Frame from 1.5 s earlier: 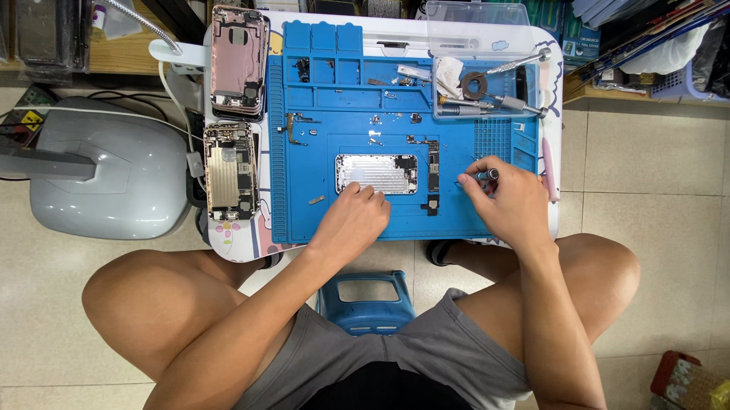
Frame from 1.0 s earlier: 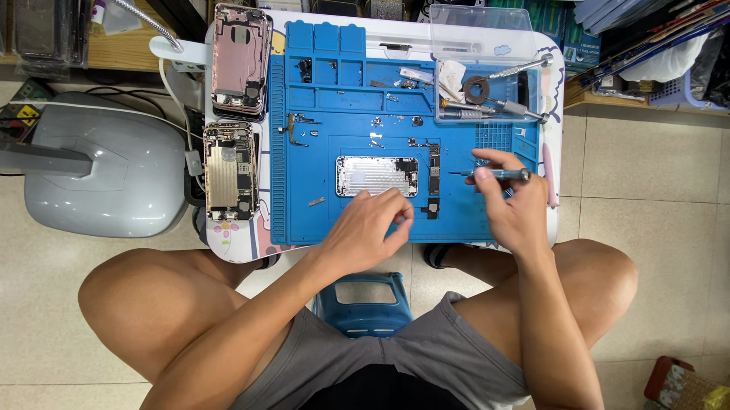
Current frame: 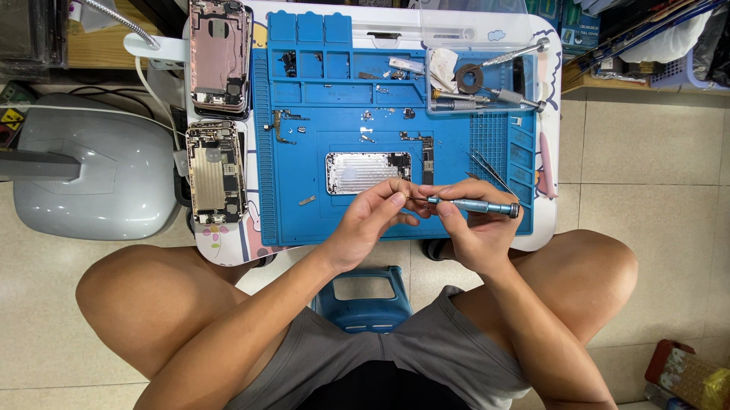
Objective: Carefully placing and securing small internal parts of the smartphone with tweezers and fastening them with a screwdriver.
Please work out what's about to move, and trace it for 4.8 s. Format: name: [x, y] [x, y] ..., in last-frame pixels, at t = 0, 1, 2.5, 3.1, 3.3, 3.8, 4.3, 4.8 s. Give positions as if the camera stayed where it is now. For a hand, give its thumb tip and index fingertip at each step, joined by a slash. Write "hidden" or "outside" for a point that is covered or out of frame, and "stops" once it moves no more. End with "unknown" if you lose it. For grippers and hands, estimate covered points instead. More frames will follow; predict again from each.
blue precision screwdriver: [470, 205] [465, 214] [484, 193] [444, 168] [442, 168] [440, 167] [440, 168] [434, 168]
left hand: [403, 194]/[410, 198] [409, 195]/[415, 189] [410, 205]/[411, 194] [411, 211]/[399, 178] [414, 214]/[401, 178] stops
right hand: [435, 199]/[440, 197] [429, 206]/[435, 206] [450, 186]/[452, 187] [422, 164]/[424, 167] [421, 165]/[423, 166] [421, 165]/[424, 166] [419, 165]/[422, 166] [415, 167]/[421, 166]

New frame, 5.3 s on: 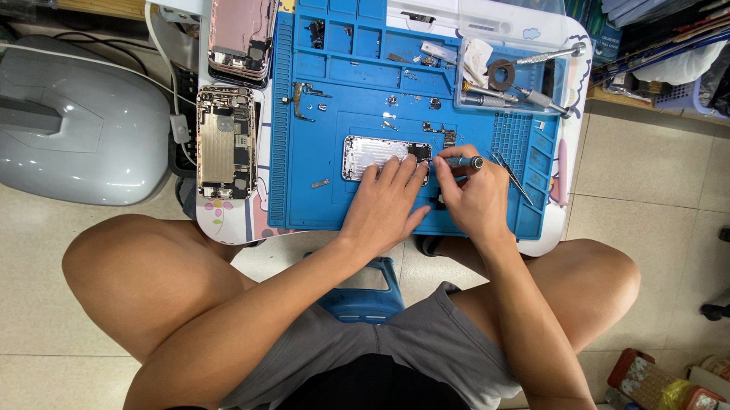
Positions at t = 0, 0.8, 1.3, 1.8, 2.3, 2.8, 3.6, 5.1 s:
blue precision screwdriver: [460, 162] [460, 158] [450, 160] [447, 157] hidden hidden hidden [480, 154]
right hand: [438, 159]/[443, 160] [449, 147]/[449, 149] [451, 151]/[447, 147] [451, 141]/[449, 141] [446, 146]/[445, 143] [443, 156]/[441, 150] [447, 148]/[445, 143] [462, 145]/[465, 141]

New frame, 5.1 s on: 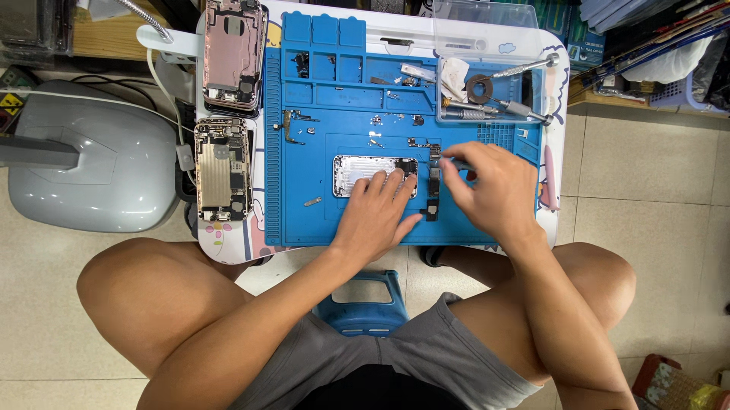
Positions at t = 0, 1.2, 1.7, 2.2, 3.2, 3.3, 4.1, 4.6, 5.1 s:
blue precision screwdriver: [461, 166] [437, 131] [447, 130] [462, 178] [532, 199] [520, 200] [497, 208] [495, 206] [492, 202]
left hand: [421, 218]/[413, 179] [422, 215]/[415, 175] [412, 192]/[412, 179] [405, 185]/[402, 165] [417, 212]/[416, 210] [420, 215]/[418, 214] [425, 216]/[429, 217] [424, 216]/[427, 217] [425, 215]/[429, 206]
right hand: [443, 158]/[445, 155] [433, 123]/[432, 123] [442, 126]/[442, 123] [441, 176]/[449, 177] [562, 195]/[519, 195] [544, 200]/[499, 200] [467, 204]/[469, 208] [464, 203]/[465, 209] [467, 199]/[467, 203]

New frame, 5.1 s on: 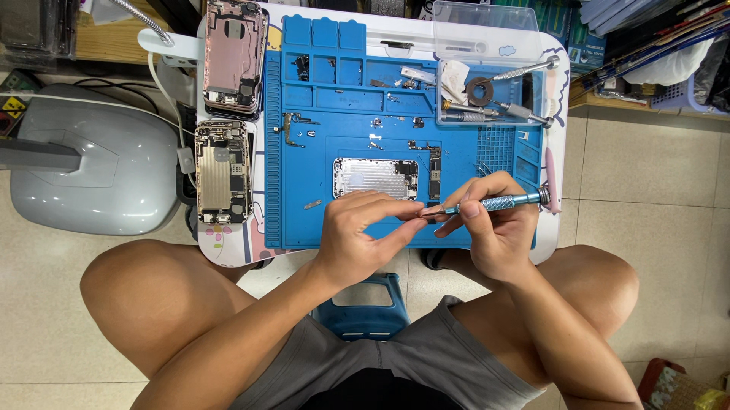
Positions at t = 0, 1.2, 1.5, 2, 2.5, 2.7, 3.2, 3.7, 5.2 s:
blue precision screwdriver: [490, 204] [453, 184] [449, 184] [446, 184] [443, 187] [438, 188] [438, 179] [434, 178] hidden
left hand: [423, 217]/[427, 208] [414, 205]/[408, 185] [412, 208]/[407, 186] [416, 210]/[407, 188] [413, 211]/[408, 189] stops
right hand: [465, 201]/[465, 205] [432, 183]/[435, 184] [428, 184]/[433, 184] [425, 184]/[430, 183] [423, 184]/[429, 183] [421, 185]/[424, 183] [422, 182]/[440, 157] [430, 174]/[427, 167] [433, 180]/[432, 176]

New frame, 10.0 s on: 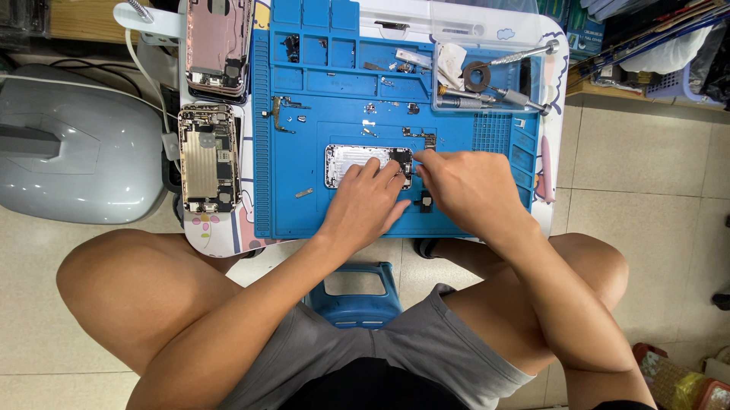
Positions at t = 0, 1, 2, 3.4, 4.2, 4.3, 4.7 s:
blue precision screwdriver: hidden hidden [471, 166] [537, 86] [528, 86] [524, 85] [529, 89]
left hand: [405, 202]/[400, 180] [402, 202]/[398, 175] [404, 199]/[405, 175] [420, 200]/[411, 165] [417, 192]/[410, 158] [417, 194]/[410, 159] [348, 173]/[343, 168]
right hand: [430, 164]/[430, 171] [424, 157]/[425, 156] [466, 160]/[457, 145] [544, 93]/[536, 80] [535, 89]/[523, 79] [535, 87]/[526, 77] [533, 86]/[532, 73]

